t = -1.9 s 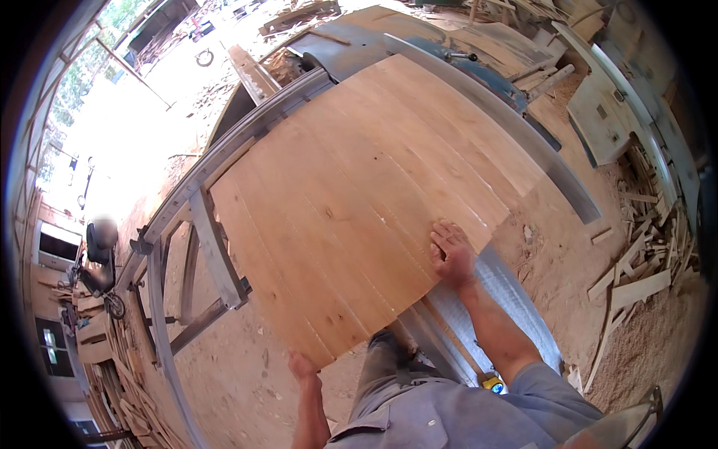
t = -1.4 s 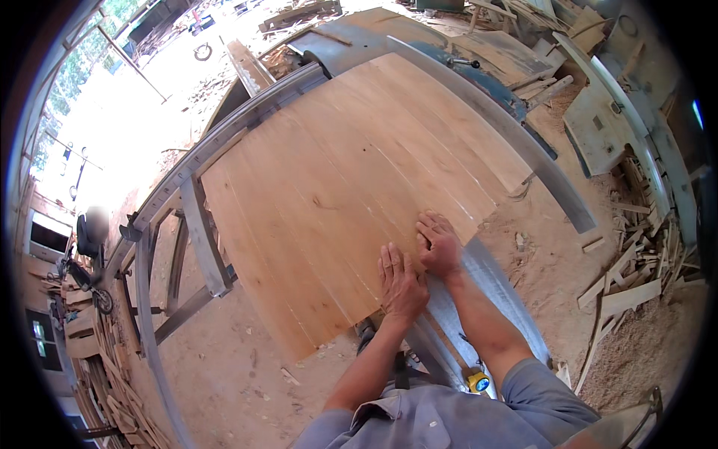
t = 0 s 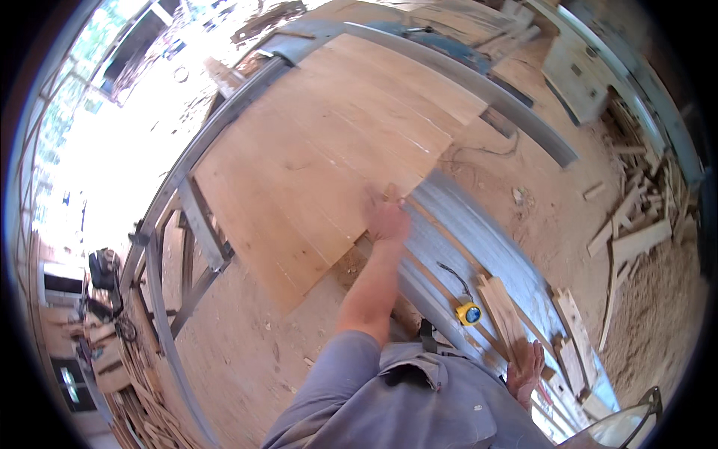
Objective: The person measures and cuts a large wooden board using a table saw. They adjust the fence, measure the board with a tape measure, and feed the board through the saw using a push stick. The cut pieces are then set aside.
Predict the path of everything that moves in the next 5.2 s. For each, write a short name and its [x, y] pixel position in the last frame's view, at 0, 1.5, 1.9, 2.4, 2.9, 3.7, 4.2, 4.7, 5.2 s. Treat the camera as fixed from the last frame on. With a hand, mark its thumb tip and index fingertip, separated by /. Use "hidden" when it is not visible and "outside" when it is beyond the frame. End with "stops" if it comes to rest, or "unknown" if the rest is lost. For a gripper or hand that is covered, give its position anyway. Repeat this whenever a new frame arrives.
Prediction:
large wooden board: [325, 157] [337, 145] [330, 144] [321, 154] [323, 153] [322, 169] [324, 177] [324, 179] [315, 194]
wooden push stick: [505, 320] [506, 177] [504, 162] [509, 156] [509, 154] [506, 151] [507, 150] [505, 148] [500, 144]
metal sliding saw table with frame: [460, 264] [460, 271] [458, 259] [463, 259] [461, 257] [463, 258] [466, 255] [470, 250] [466, 240]
right hand: [512, 365]/[531, 343] [526, 218]/[520, 215] [529, 198]/[523, 188] [534, 190]/[526, 178] [536, 188]/[527, 176] [532, 184]/[525, 170] [530, 184]/[523, 172] [528, 181]/[522, 169] [523, 175]/[518, 168]

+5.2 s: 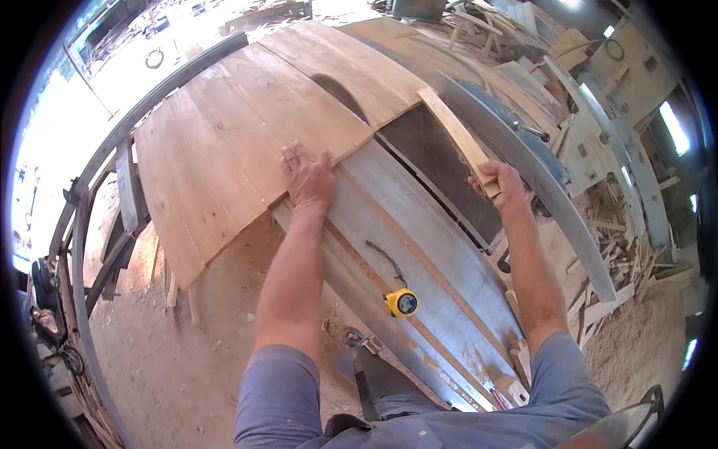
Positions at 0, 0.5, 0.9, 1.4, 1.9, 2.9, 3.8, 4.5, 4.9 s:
large wooden board: [247, 140] [224, 140] [224, 140] [224, 139] [215, 151] [208, 162] [203, 155] stops
narrow wooden panel: hidden [356, 69] [356, 69] [356, 69] [356, 69] [356, 69] [356, 69] [358, 72] [315, 40]
wooden push stick: [460, 140] [476, 189] [453, 282] [450, 305] stops
metal sliding saw table with frame: [409, 258] [356, 193] stops
left hand: [330, 164]/[324, 153] [383, 293]/[375, 274] [377, 295]/[371, 271] [183, 257]/[180, 255] [180, 259]/[186, 256] [143, 261]/[154, 258] [165, 129]/[159, 127] [292, 50]/[290, 49] [233, 35]/[232, 34]
right hand: [482, 166]/[478, 164] [511, 253]/[504, 224] [496, 341]/[503, 304] [383, 307]/[384, 281] [276, 217]/[281, 215] [224, 212]/[233, 217] [248, 125]/[249, 130] [295, 66]/[299, 66] [259, 54]/[267, 54]

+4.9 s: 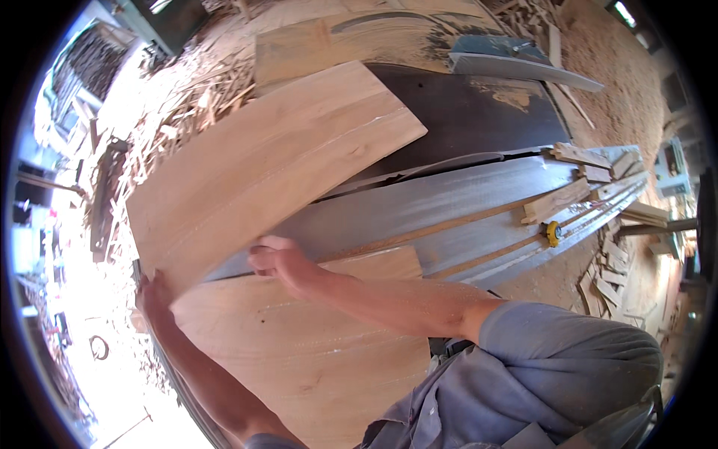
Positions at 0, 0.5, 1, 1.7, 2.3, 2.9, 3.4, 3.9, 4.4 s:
large wooden board: [314, 354] [314, 354] [314, 354] [314, 354] [314, 354] [349, 341] [351, 342] [354, 342] [359, 347]
narrow wooden panel: [264, 168] [348, 396] outside outside outside stops
metal sliding saw table with frame: [432, 219] [432, 219] [432, 219] [432, 219] [432, 219] [432, 219] [514, 225] [520, 222] [528, 227]
left hand: [158, 273]/[152, 272] outside outside outside outside/[439, 444] [442, 421]/[435, 414] [440, 427]/[429, 420] [442, 432]/[432, 424] [446, 434]/[437, 426]
right hand: [253, 256]/[246, 243] [381, 294]/[373, 286] [427, 385]/[410, 379] outside [488, 422]/[476, 421] [541, 293]/[535, 281] [555, 278]/[543, 275] [559, 283]/[546, 278] [563, 283]/[550, 279]

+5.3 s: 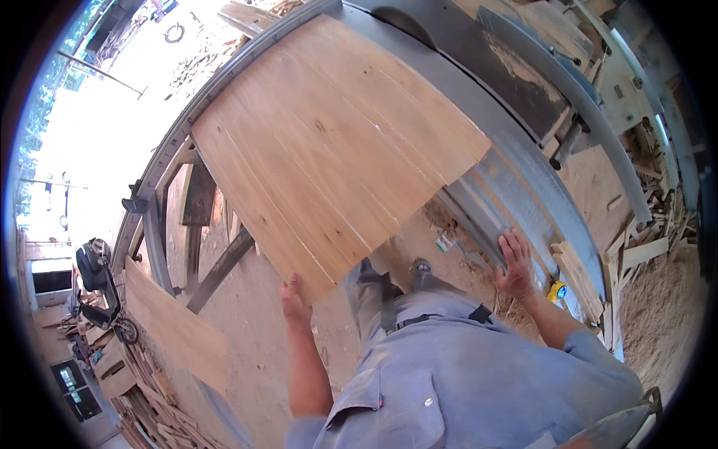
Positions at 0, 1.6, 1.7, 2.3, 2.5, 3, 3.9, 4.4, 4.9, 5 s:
large wooden board: [334, 146] [358, 151] stops
yellow tape measure: [556, 292] [499, 249] [491, 246] [393, 189] [339, 183] [319, 179] [322, 176] [355, 179] [498, 184] [512, 192]
left hand: [294, 274]/[295, 265] [472, 265]/[463, 236] [484, 263]/[478, 232] [405, 190]/[397, 190] [342, 177]/[335, 177] [320, 177]/[312, 179] [326, 173]/[318, 177] [362, 175]/[356, 178] [496, 201]/[493, 179] [429, 211]/[421, 192]
right hand: [505, 267]/[503, 237] [500, 253]/[491, 244] [491, 248]/[481, 240] [421, 164]/[424, 167] [450, 86]/[454, 90] [436, 78]/[437, 76] [439, 78]/[438, 79] [444, 90]/[444, 90] [502, 169]/[487, 172] [510, 188]/[503, 187]

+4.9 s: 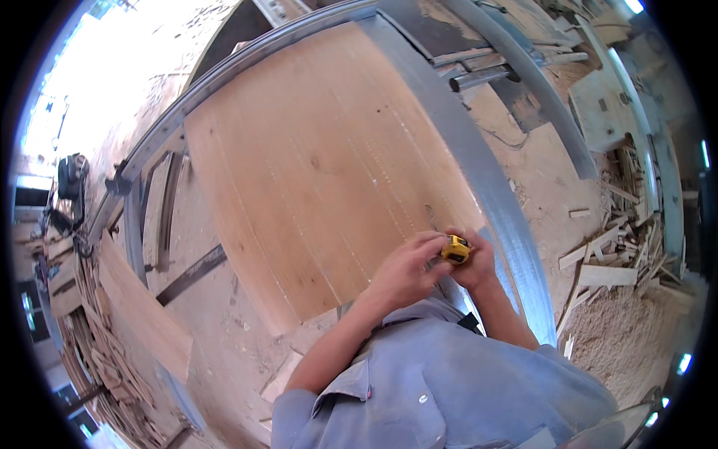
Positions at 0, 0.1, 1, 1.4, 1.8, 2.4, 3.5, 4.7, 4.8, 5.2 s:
large wooden board: [325, 174] [325, 174] [360, 167] [417, 145] [432, 114] [432, 113] [430, 100] [427, 91] [428, 88] [433, 72]
yellow tape measure: [454, 249] [472, 256] [499, 290] [499, 290] [499, 290] [499, 290] hidden [472, 257] [462, 238] [462, 238]
left hand: [446, 268]/[450, 243] [372, 260]/[368, 238] [285, 306]/[300, 295] [345, 260]/[359, 252] [376, 197]/[364, 197] [390, 175]/[357, 156] [393, 165]/[369, 142] [453, 198]/[453, 179] [451, 195]/[452, 175] [442, 184]/[446, 164]
right hand: [468, 229]/[450, 229] [472, 250]/[465, 247] [460, 238]/[462, 217] [511, 220]/[510, 207] [524, 171]/[522, 168] [521, 176]/[519, 173] [468, 184]/[471, 172] [501, 259]/[506, 244] [508, 310]/[515, 298] [511, 382]/[532, 373]

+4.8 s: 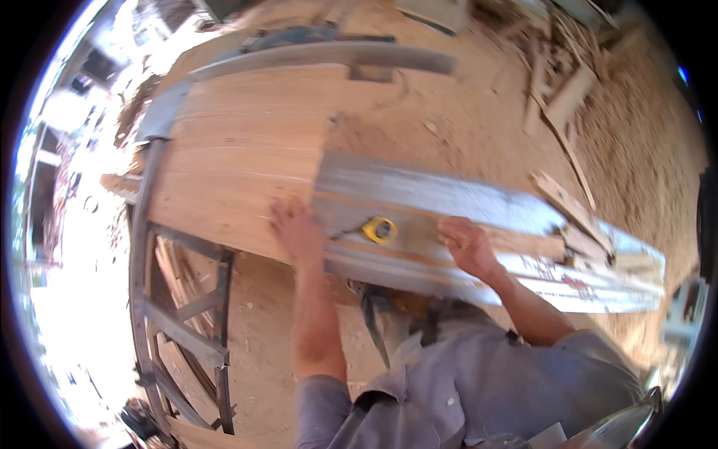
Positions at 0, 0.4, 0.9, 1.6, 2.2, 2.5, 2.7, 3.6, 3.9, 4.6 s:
large wooden board: [241, 157] [250, 142] [219, 151] [215, 153] [213, 155] [210, 152] [208, 157] [206, 165] [210, 166] [212, 174]
wooden push stick: [522, 242] [522, 242] [472, 238] [358, 129] [350, 110] [346, 103] [345, 101] stops
metal sliding saw table with frame: [415, 224] [415, 224] [415, 224] [386, 217] [380, 215] [377, 213] [382, 205] [380, 205] [378, 202] [370, 199]
left hand: [305, 212]/[293, 199] [295, 212]/[283, 197] [276, 207]/[266, 192] [276, 204]/[269, 192] [275, 208]/[269, 192] [275, 206]/[268, 190] [274, 204]/[268, 190] [273, 201]/[265, 187] [270, 202]/[263, 186] [267, 198]/[259, 185]
right hand: [448, 240]/[440, 225] [547, 284]/[558, 256] [534, 252]/[532, 228] [416, 163]/[411, 154] [398, 129]/[394, 118] [396, 123]/[393, 113] [394, 114]/[390, 105] [387, 104]/[382, 95] [381, 104]/[376, 95] [374, 100]/[369, 93]

